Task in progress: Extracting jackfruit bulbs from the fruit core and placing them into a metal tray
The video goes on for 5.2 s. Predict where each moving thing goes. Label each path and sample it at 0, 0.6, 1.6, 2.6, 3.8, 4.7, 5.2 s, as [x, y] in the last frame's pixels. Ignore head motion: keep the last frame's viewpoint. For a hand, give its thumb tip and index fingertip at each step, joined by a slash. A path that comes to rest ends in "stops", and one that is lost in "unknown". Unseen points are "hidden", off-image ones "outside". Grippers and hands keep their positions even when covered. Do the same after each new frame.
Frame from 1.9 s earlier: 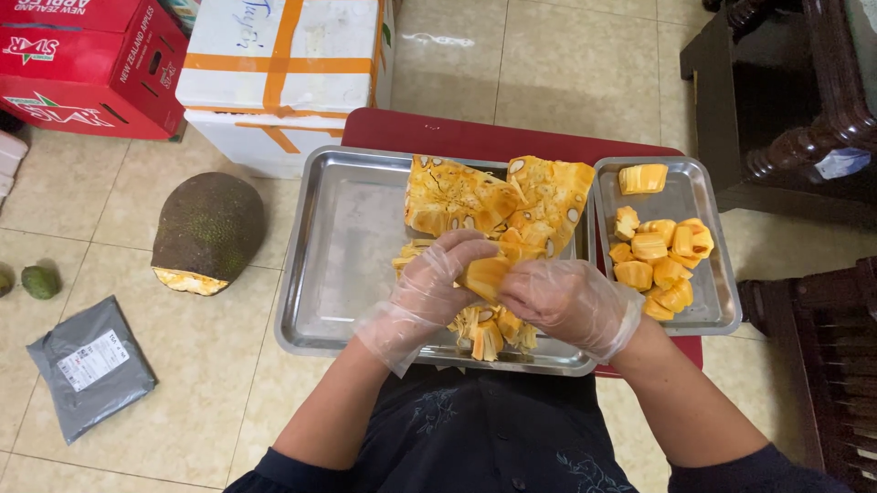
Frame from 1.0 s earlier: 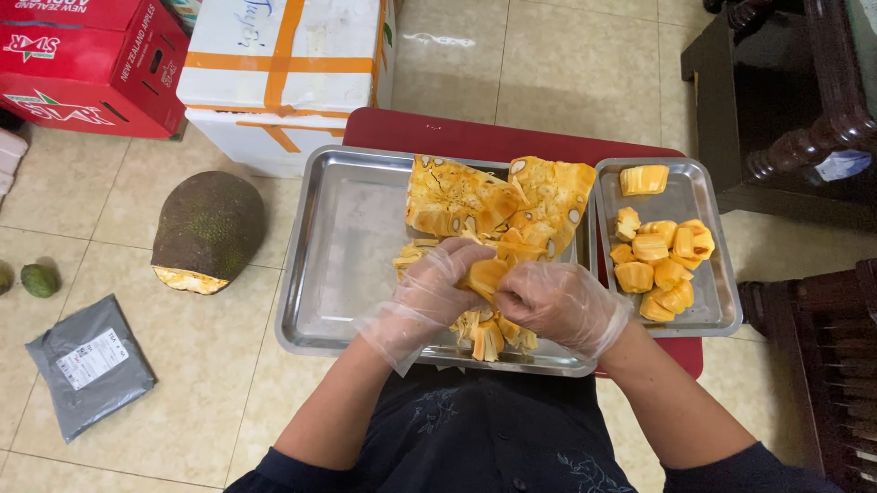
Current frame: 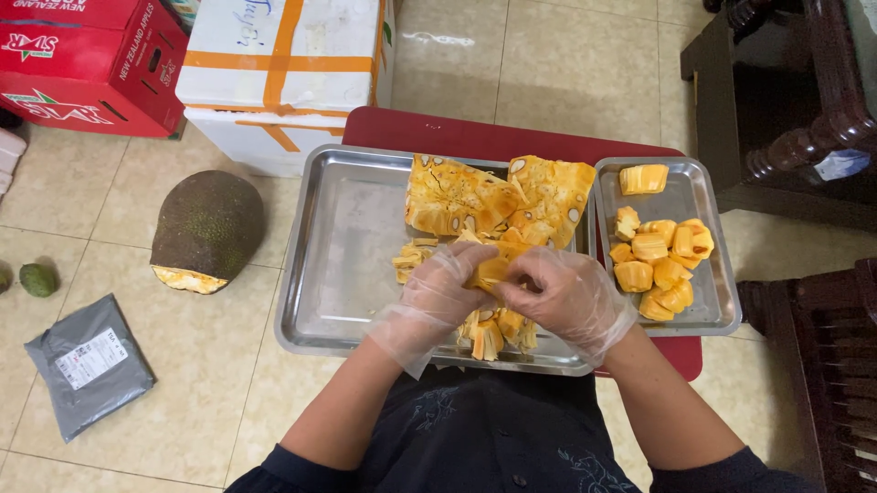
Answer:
yellow jackfruit bulb: [491, 274] [487, 286] [469, 251] [497, 269] [484, 268] [487, 273] [492, 280]
left hand: [491, 300]/[500, 252] [496, 313]/[507, 268] [497, 281]/[465, 226] [498, 299]/[479, 206] [500, 300]/[489, 239] [496, 297]/[499, 243] [492, 304]/[513, 254]
right hand: [497, 283]/[511, 282] [493, 283]/[504, 286] [530, 255]/[538, 252] [522, 290]/[495, 245] [517, 263]/[523, 250] [510, 270]/[516, 275] [507, 277]/[513, 281]

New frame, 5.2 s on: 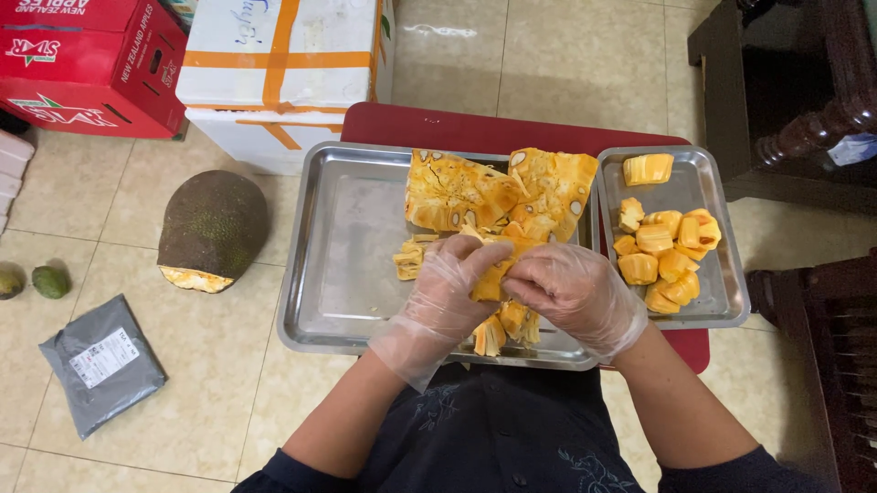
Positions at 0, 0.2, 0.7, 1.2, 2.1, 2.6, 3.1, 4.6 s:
yellow jackfruit bulb: [491, 278] [490, 279] [491, 278] [491, 277] [491, 270] [473, 262] [464, 256] [452, 276]
left hand: [492, 302]/[512, 250] [493, 303]/[511, 250] [495, 295]/[507, 249] [495, 288]/[501, 246] [501, 294]/[500, 240] [504, 300]/[476, 236] [483, 281]/[465, 228] [447, 285]/[425, 208]
right hand: [505, 275]/[511, 279] [503, 274]/[509, 280] [506, 267]/[509, 277] [500, 263]/[500, 269] [513, 268]/[517, 265] [539, 258]/[542, 250] [500, 276]/[499, 248] [503, 260]/[511, 266]

